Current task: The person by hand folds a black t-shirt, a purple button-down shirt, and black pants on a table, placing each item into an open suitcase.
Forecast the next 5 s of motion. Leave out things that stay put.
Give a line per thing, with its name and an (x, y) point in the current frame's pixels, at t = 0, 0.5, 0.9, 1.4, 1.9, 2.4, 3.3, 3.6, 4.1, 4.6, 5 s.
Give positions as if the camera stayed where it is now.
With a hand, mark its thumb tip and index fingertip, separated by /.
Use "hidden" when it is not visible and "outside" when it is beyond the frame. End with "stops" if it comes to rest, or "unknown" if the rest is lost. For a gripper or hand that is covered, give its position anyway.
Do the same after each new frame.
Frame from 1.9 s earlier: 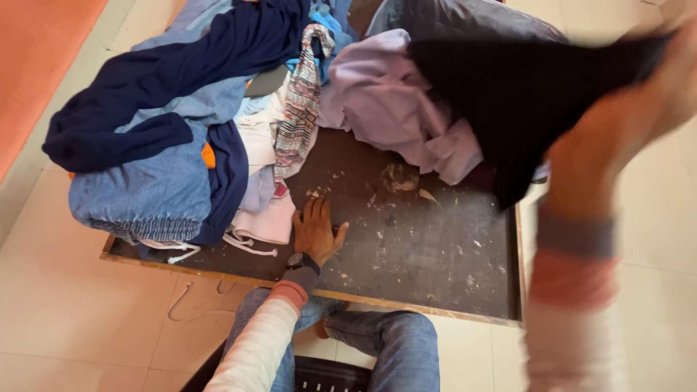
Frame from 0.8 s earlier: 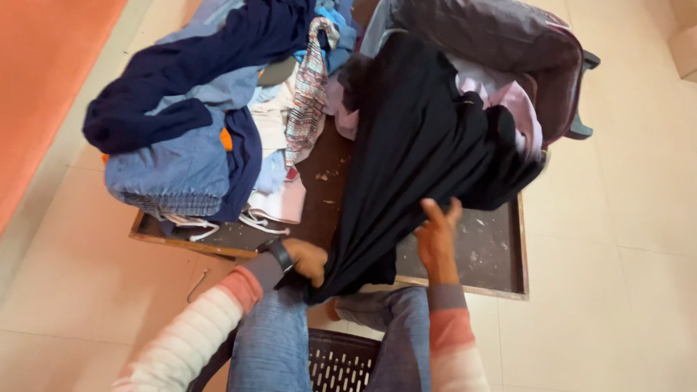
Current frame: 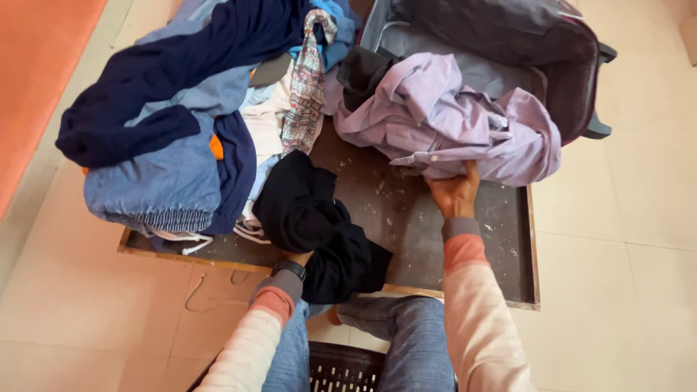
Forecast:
black t-shirt: (318, 226) (316, 224) (313, 227) (360, 247) (434, 223) (428, 222) (380, 213) (375, 209) (378, 218) (371, 213) (370, 223)
purple button-down shirt: (449, 125) (472, 54) (473, 62) stops
left hand: (330, 226)/(321, 212) (332, 224)/(322, 212) (331, 225)/(320, 213) (352, 260)/(347, 234) (337, 223)/(334, 210) (414, 277)/(416, 268) (313, 255)/(314, 242) (301, 243)/(304, 237) (289, 213)/(280, 205) (261, 213)/(266, 198) (264, 233)/(278, 224)
right hand: (475, 157)/(460, 148) (567, 5)/(542, 16) (436, 136)/(434, 137) (425, 234)/(429, 220) (483, 261)/(490, 251) (452, 266)/(469, 258) (451, 266)/(470, 246) (461, 256)/(465, 249) (481, 251)/(495, 243) (473, 244)/(474, 232) (474, 286)/(473, 261)

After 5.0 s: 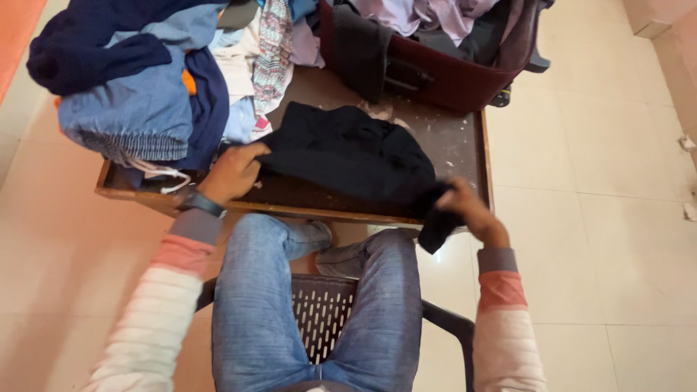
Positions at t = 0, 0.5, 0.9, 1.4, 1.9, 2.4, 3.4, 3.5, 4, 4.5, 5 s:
black t-shirt: (348, 158) (413, 54) (376, 63) (338, 191) (343, 185) (364, 171) (357, 154) (361, 148) (369, 156) (365, 150) (365, 144)
left hand: (251, 170)/(263, 162) outside (155, 76)/(169, 69) (233, 173)/(224, 158) (327, 160)/(314, 131) (342, 128)/(328, 95) (334, 201)/(326, 172) (331, 206)/(323, 174) (325, 234)/(330, 197) (343, 215)/(340, 210) (345, 217)/(344, 212)
right hand: (444, 210)/(443, 192) (621, 45)/(627, 15) (569, 138)/(564, 119) (450, 175)/(457, 166) (404, 159)/(411, 139) (428, 126)/(448, 109) (362, 226)/(372, 185) (363, 241)/(370, 194) (372, 259)/(375, 252) (378, 235)/(390, 207) (362, 215)/(370, 197)

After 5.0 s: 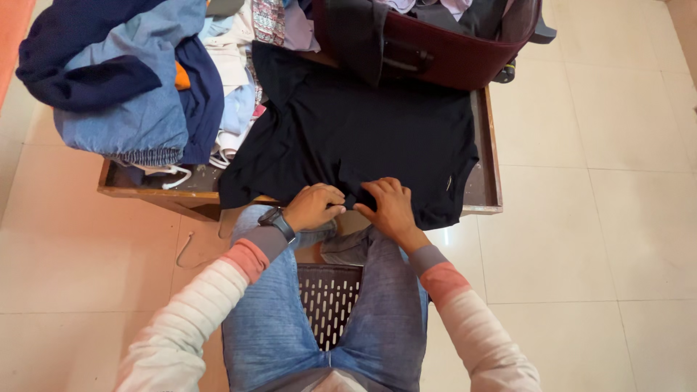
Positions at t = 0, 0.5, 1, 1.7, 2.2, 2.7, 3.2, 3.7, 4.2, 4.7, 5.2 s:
black t-shirt: (359, 133) (362, 143) (362, 154) (366, 156) (361, 150) (362, 154) (359, 156) (365, 155) (366, 160) stops
left hand: (342, 209)/(341, 204) (309, 184)/(303, 178) (268, 177)/(256, 164) (262, 163)/(245, 155) (214, 129)/(211, 129) (266, 183)/(262, 152) (270, 183)/(274, 181) (291, 174)/(290, 145) (281, 151)/(282, 130) (269, 148)/(267, 129) (276, 153)/(275, 144)
right hand: (359, 206)/(366, 188) (418, 210)/(405, 213) (378, 268)/(370, 266) (373, 227)/(376, 217) (375, 199)/(379, 190) (377, 216)/(384, 197) (383, 220)/(381, 205) (406, 195)/(421, 170) (413, 195)/(453, 169) (425, 196)/(464, 170) (432, 191)/(460, 168)

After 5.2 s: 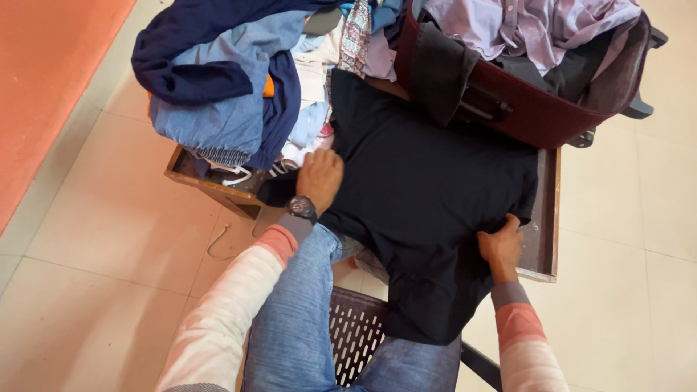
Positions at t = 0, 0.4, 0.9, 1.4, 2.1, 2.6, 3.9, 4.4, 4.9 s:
black t-shirt: (419, 194) (429, 200) (431, 197) (426, 199) (430, 195) (425, 199) (427, 201) (418, 210) (418, 213)
left hand: (335, 169)/(336, 160) (366, 189)/(370, 177) (358, 190)/(350, 183) (353, 186)/(359, 173) (360, 206)/(364, 186) (346, 186)/(346, 181) (329, 159)/(326, 149) (334, 182)/(337, 170) (334, 162)/(333, 157)
right hand: (480, 234)/(513, 216) (469, 235)/(500, 210) (465, 235)/(487, 217) (482, 237)/(509, 218) (475, 233)/(499, 218) (480, 230)/(511, 222) (526, 215)/(527, 224) (476, 241)/(488, 230) (518, 216)/(508, 214)

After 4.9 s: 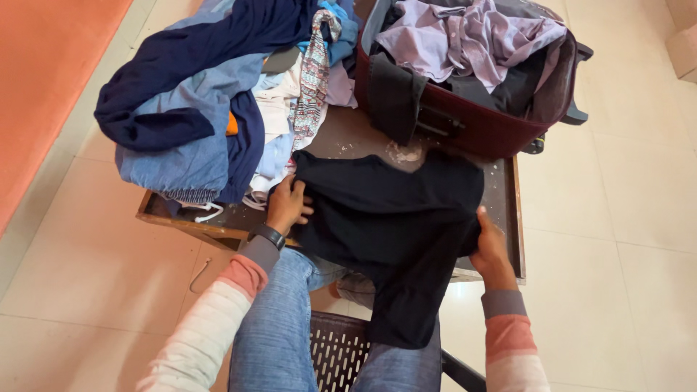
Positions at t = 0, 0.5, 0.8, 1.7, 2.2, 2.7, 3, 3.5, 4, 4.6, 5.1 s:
black t-shirt: (390, 220) (354, 134) (360, 167) (341, 168) (407, 192) (267, 21) (206, 75) stops
purple button-down shirt: (468, 41) (468, 41) (468, 41) (468, 41) (468, 41) (468, 41) (468, 41) (468, 41) (458, 21) (465, 16) (408, 91)
left hand: (301, 182)/(300, 177) (287, 91)/(272, 69) (352, 200)/(362, 224) (362, 259)/(351, 237) (368, 235)/(364, 192) (204, 93)/(164, 47) (318, 147)/(312, 122) (360, 182)/(357, 168) (364, 179)/(359, 163) (364, 180)/(359, 165) (337, 162)/(349, 152)
right hand: (480, 211)/(472, 210) (444, 224)/(461, 216) (378, 239)/(380, 220) (369, 217)/(354, 228) (460, 173)/(452, 155) (309, 38)/(306, 17) (340, 170)/(349, 152) (382, 175)/(382, 170) (435, 59)/(458, 38) (452, 23)/(441, 24) (356, 196)/(350, 199)

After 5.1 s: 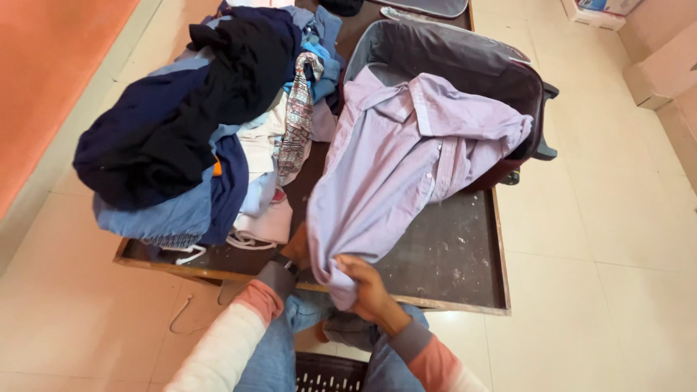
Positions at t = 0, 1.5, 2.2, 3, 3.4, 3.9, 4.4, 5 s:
purple button-down shirt: (403, 158) (375, 288) (331, 318) (383, 291) (383, 296) (372, 292) (389, 254) (403, 251)
left hand: (326, 218)/(339, 208) (337, 284)/(338, 267) (319, 286)/(326, 262) outside (345, 335)/(337, 279) (313, 248)/(317, 233) (297, 229)/(302, 212) (350, 307)/(336, 265)
right hand: (345, 263)/(338, 267) (329, 351)/(349, 366) (396, 288)/(391, 276) (484, 261)/(469, 273) (436, 290)/(474, 252) (447, 277)/(452, 256) (461, 280)/(486, 256) (397, 296)/(397, 291)

